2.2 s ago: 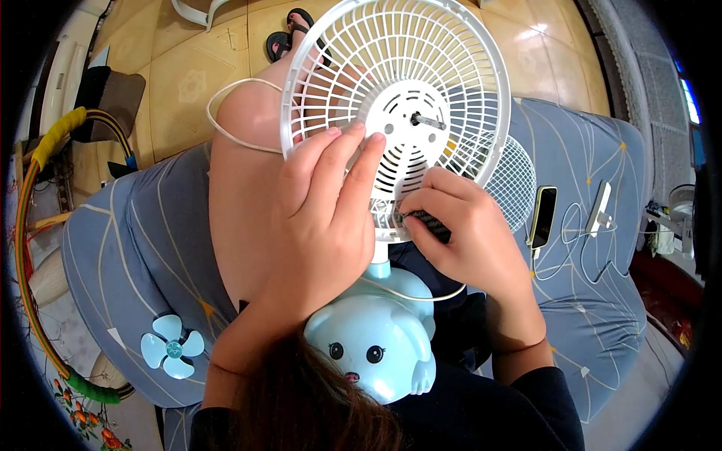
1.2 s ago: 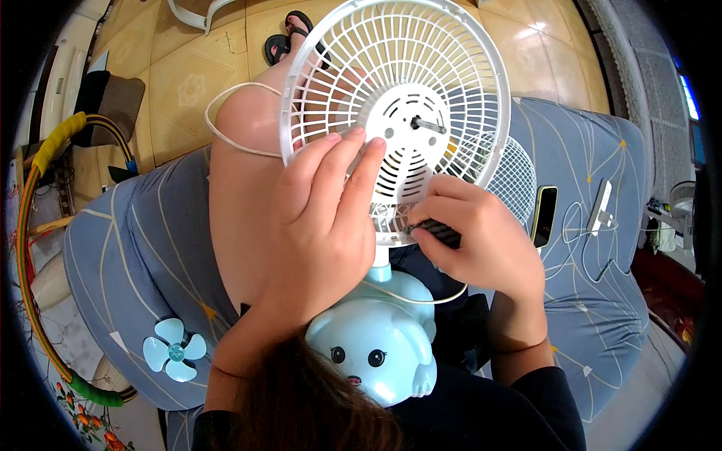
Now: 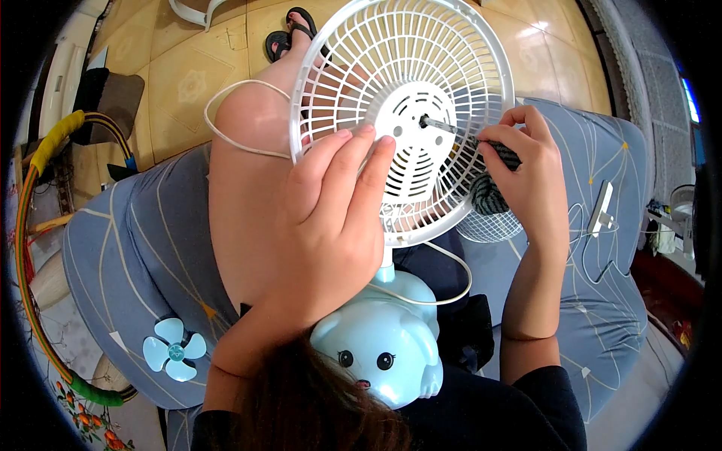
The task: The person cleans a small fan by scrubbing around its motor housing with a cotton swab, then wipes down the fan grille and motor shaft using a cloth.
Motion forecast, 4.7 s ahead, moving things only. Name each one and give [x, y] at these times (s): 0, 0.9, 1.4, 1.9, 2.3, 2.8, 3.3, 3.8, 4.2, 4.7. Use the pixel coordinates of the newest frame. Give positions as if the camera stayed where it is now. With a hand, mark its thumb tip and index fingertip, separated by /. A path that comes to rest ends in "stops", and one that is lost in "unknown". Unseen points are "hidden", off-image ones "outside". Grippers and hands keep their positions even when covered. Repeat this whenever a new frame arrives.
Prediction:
dark green striped cloth: [493, 180] [496, 187] [491, 184] [494, 176] [474, 181] [484, 176] [473, 182] [497, 164] [465, 163] [466, 177]
left hand: [346, 205]/[388, 146] [350, 201]/[385, 146] [349, 195]/[376, 148] [346, 204]/[389, 144] [363, 200]/[400, 145] [387, 190]/[395, 149] [377, 192]/[395, 148] [344, 197]/[374, 145] [343, 197]/[374, 145] [348, 202]/[378, 147]
right hand: [489, 145]/[488, 134] [498, 155]/[497, 144] [493, 147]/[492, 135] [494, 133]/[499, 121] [466, 128]/[474, 116] [484, 125]/[495, 116] [467, 129]/[479, 114] [471, 148]/[483, 133] [443, 152]/[452, 140] [444, 168]/[452, 157]

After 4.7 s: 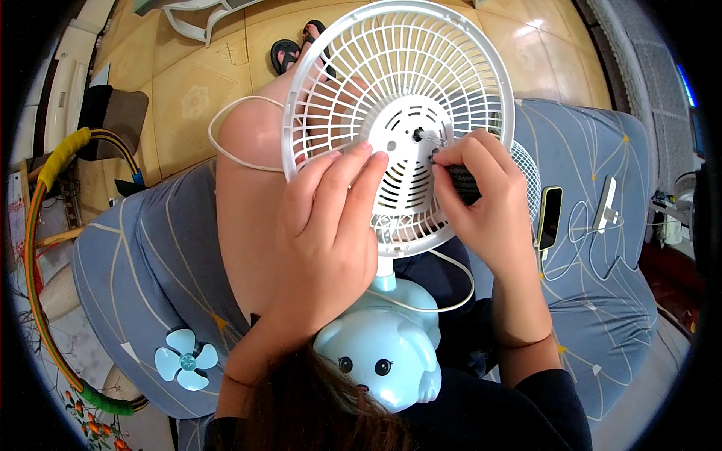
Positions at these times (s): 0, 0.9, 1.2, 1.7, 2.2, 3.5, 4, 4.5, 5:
dark green striped cloth: [463, 184] [447, 216] [447, 216] [447, 216] [447, 216] [457, 204] [461, 193] [460, 190] [485, 204]
right hand: [441, 176]/[447, 165] [425, 207]/[433, 199] [425, 207]/[433, 199] [425, 208]/[433, 199] [425, 211]/[432, 200] [422, 184]/[417, 148] [429, 168]/[421, 145] [429, 164]/[422, 146] [457, 170]/[450, 152]

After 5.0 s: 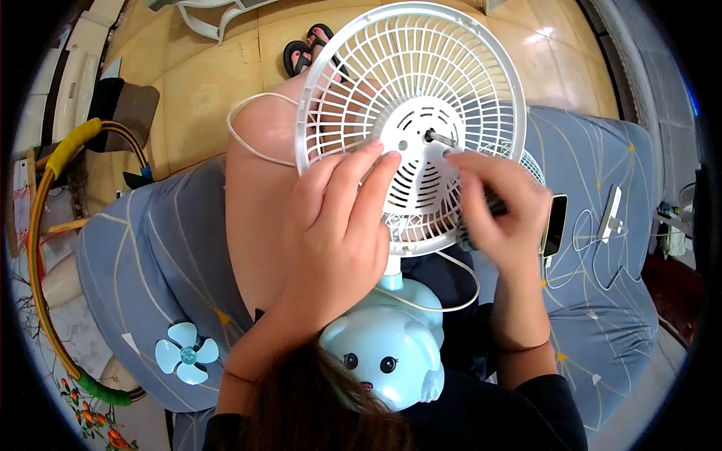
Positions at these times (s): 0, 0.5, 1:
dark green striped cloth: [491, 206] [512, 187] [512, 197]
left hand: [363, 210]/[388, 162] [367, 196]/[373, 166] [410, 150]/[398, 146]
right hand: [464, 172]/[458, 155] [498, 130]/[499, 143] [508, 138]/[507, 153]

